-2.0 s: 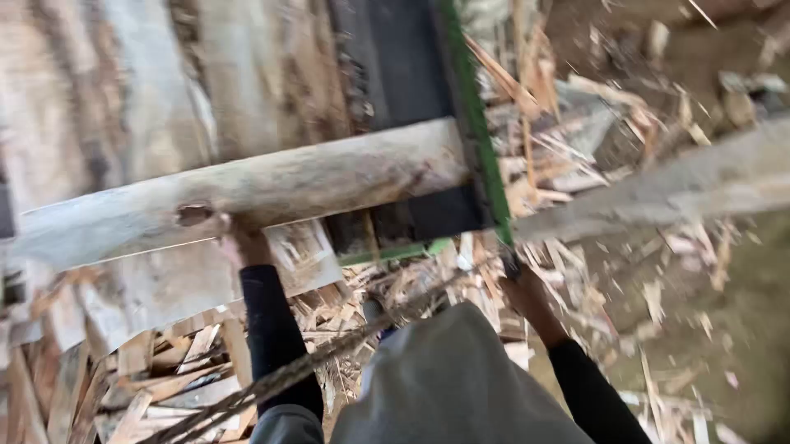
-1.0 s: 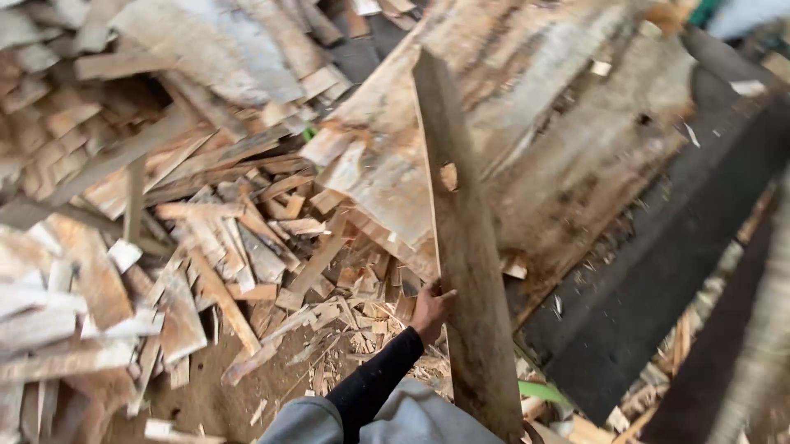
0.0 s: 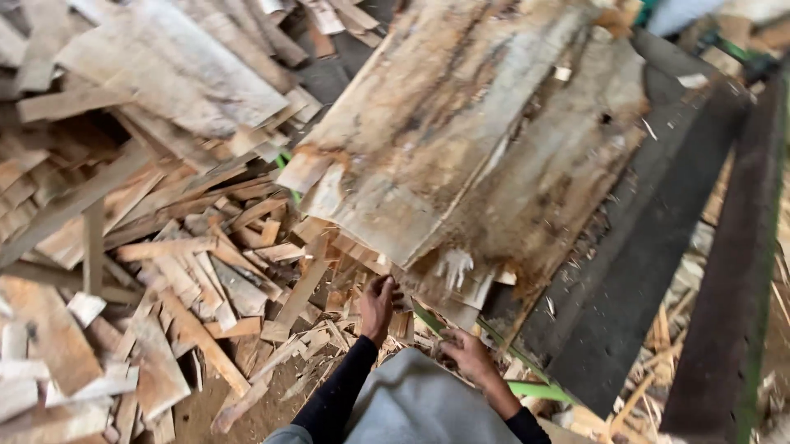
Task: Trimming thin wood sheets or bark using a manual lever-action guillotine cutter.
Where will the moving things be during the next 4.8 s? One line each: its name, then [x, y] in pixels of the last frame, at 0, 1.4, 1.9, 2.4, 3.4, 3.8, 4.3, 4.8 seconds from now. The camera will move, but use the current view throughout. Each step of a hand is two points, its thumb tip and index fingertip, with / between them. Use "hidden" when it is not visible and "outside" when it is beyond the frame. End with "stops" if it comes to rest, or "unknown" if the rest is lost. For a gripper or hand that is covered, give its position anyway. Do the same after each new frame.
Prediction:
brown veneer sheet with knothole: [555, 173] [549, 198] [560, 177] [627, 236] [609, 276] [613, 279] [631, 245] [616, 262]
green guillotine blade lever with black handle: [734, 271] [734, 271] [734, 271] [734, 271] outside outside outside outside
left hand: [391, 278]/[392, 275] [414, 265]/[411, 262] [438, 273]/[435, 272] [498, 289]/[504, 295] [516, 339]/[524, 333] [530, 350]/[535, 345] [560, 305]/[563, 303] [555, 299]/[557, 296]
right hand: [439, 344]/[438, 330] [442, 296]/[451, 286] [447, 245]/[456, 244] [612, 342]/[611, 312] outside outside outside outside

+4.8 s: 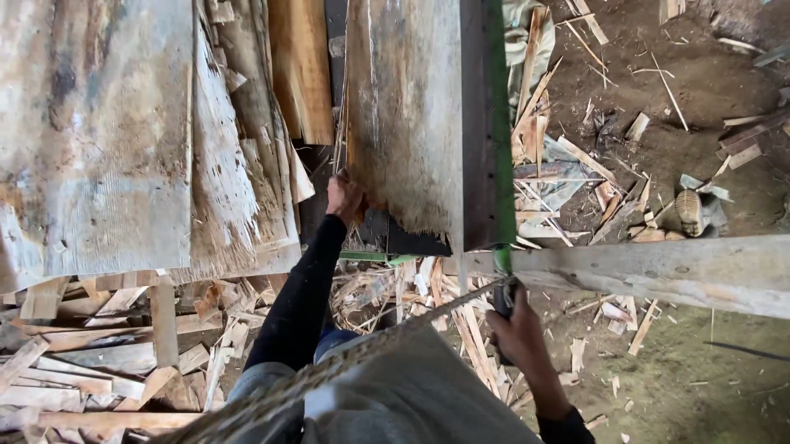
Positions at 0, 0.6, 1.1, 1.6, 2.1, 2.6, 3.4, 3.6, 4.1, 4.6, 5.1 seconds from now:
brown veneer sheet with knothole: [405, 99] [410, 101] [395, 114] [409, 121] [428, 109] [409, 99] [419, 95] [417, 96] [414, 100] [409, 82] [286, 87]
green guillotine blade lever with black handle: [488, 123] [484, 129] [517, 112] [525, 121] [525, 121] [525, 121] [500, 118] [513, 122] [480, 133] [516, 128] [530, 143]
left hand: [359, 183]/[359, 179] [368, 190]/[363, 183] [349, 240]/[347, 235] [374, 255]/[376, 243] [386, 248]/[395, 239] [361, 230]/[371, 227] [387, 214]/[384, 200] [381, 206]/[378, 194] [374, 206]/[376, 192] [353, 174]/[365, 184] [401, 221]/[400, 232]
right hand: [488, 309]/[513, 275] [459, 309]/[473, 300] [530, 297]/[513, 295] [436, 266]/[445, 251] [371, 263]/[381, 238] [535, 308]/[563, 290] [496, 315]/[510, 294] [523, 322]/[537, 304] [459, 313]/[473, 303] [499, 306]/[515, 312] [509, 309]/[523, 313]

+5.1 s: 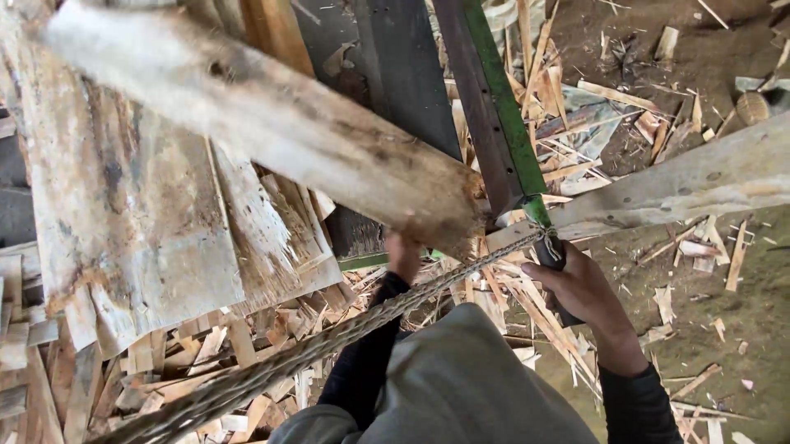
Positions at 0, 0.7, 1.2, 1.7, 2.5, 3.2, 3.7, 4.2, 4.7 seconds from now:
brown veneer sheet with knothole: [278, 123] [280, 137] [248, 195] [264, 198] [241, 204] [266, 259] [75, 294] outside outside
green guillotine blade lever with black handle: [494, 105] [470, 98] [478, 105] [490, 118] [463, 114] [393, 138] stops
left hand: [409, 215]/[410, 225] [349, 169]/[349, 175] [347, 194]/[348, 202] [360, 199]/[361, 204] [351, 216]/[357, 230] [318, 318]/[317, 309] outside/[20, 436] [206, 428]/[211, 414] [245, 329]/[242, 321]
right hand: [524, 266]/[541, 268] [527, 272]/[541, 271] [523, 265]/[536, 251] [554, 263]/[573, 244] [534, 262]/[546, 263] [446, 296]/[442, 284] [228, 319]/[226, 298] [292, 417]/[280, 406] [365, 333]/[361, 318]

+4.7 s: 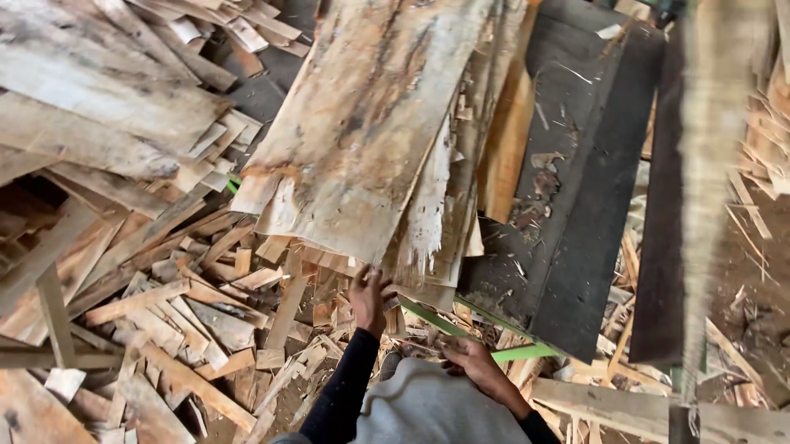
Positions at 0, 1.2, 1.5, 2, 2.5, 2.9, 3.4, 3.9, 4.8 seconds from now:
wide veneer sheet with dark streaks: [377, 117] [420, 156] [420, 161] [454, 197] [456, 201] [481, 211] [600, 223] [506, 205] [502, 208]
left hand: [379, 270]/[373, 263] [491, 341]/[503, 352] [422, 308]/[426, 294] [369, 271]/[358, 262] [366, 272]/[360, 272] [388, 285]/[386, 286] [498, 253]/[496, 245] [398, 326]/[421, 328] [387, 315]/[387, 288]
right hand: [443, 351]/[443, 337] [520, 305]/[499, 305] [497, 320]/[495, 310] [542, 365]/[539, 355] [538, 366]/[539, 350] [562, 388]/[560, 372] [597, 412]/[603, 378] [439, 345]/[441, 323] [574, 370]/[576, 366]

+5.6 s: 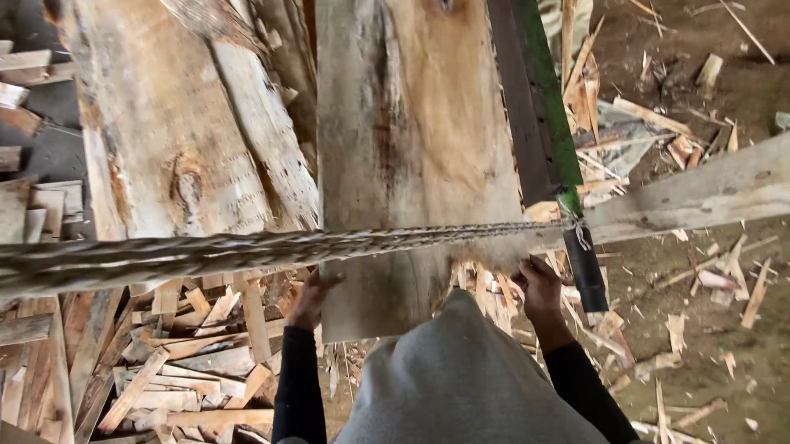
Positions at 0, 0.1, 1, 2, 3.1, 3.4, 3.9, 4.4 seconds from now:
wide veneer sheet with dark streaks: [413, 136] [418, 135] [398, 130] [388, 119] [394, 88] [397, 100] [381, 91] [405, 104]
green guillotine blade lever with black handle: [537, 99] [537, 99] [515, 87] [508, 75] [505, 72] [513, 76] [486, 83] [517, 64]
left hand: [333, 279]/[337, 264] [345, 292]/[346, 285] [336, 292]/[340, 288] [332, 270]/[336, 273] [347, 219]/[358, 202] [343, 234]/[347, 213] [332, 226]/[341, 221] [345, 269]/[354, 266]
right hand: [525, 260]/[521, 260] [522, 260]/[519, 259] [587, 235]/[557, 234] [549, 265]/[556, 238] [540, 269]/[553, 253] [552, 264]/[569, 253] [516, 264]/[528, 260] [540, 253]/[547, 254]

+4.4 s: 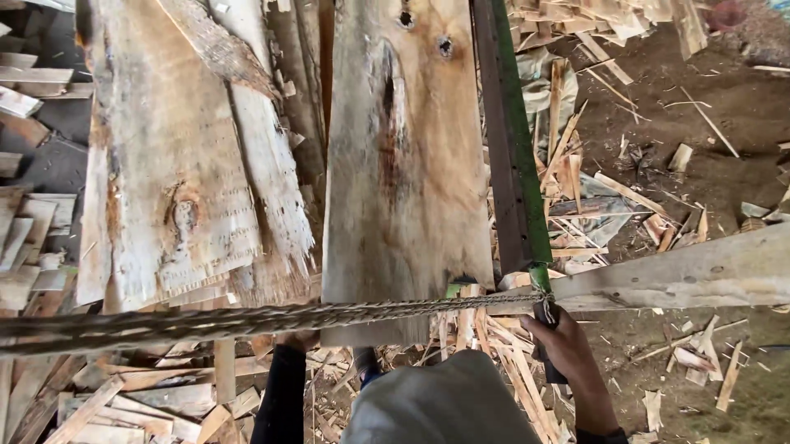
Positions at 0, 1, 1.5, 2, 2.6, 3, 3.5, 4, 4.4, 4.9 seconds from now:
wide veneer sheet with dark streaks: [407, 160] [396, 184] [398, 136] [396, 180] [391, 169] [385, 169] [384, 174] [386, 173] [387, 140] [392, 127]
green guillotine blade lever with black handle: [512, 142] [517, 143] [517, 143] [517, 143] [505, 127] [493, 126] [489, 132] [477, 145] [497, 141] [492, 146]
left hand: [332, 312]/[342, 311] [334, 316]/[327, 294] [428, 297]/[419, 253] [369, 330]/[371, 328] [378, 342]/[401, 339] [378, 336]/[396, 338] [395, 342]/[394, 328] [391, 333]/[404, 328] [397, 262]/[407, 258] [392, 255]/[400, 245]
right hand: [525, 318]/[532, 319] [309, 261]/[339, 211] [463, 213]/[471, 187] [467, 282]/[473, 269] [540, 317]/[542, 312] [542, 330]/[544, 308] [534, 335]/[540, 319] [499, 339]/[513, 327] [540, 337]/[553, 330] [505, 337]/[518, 333]

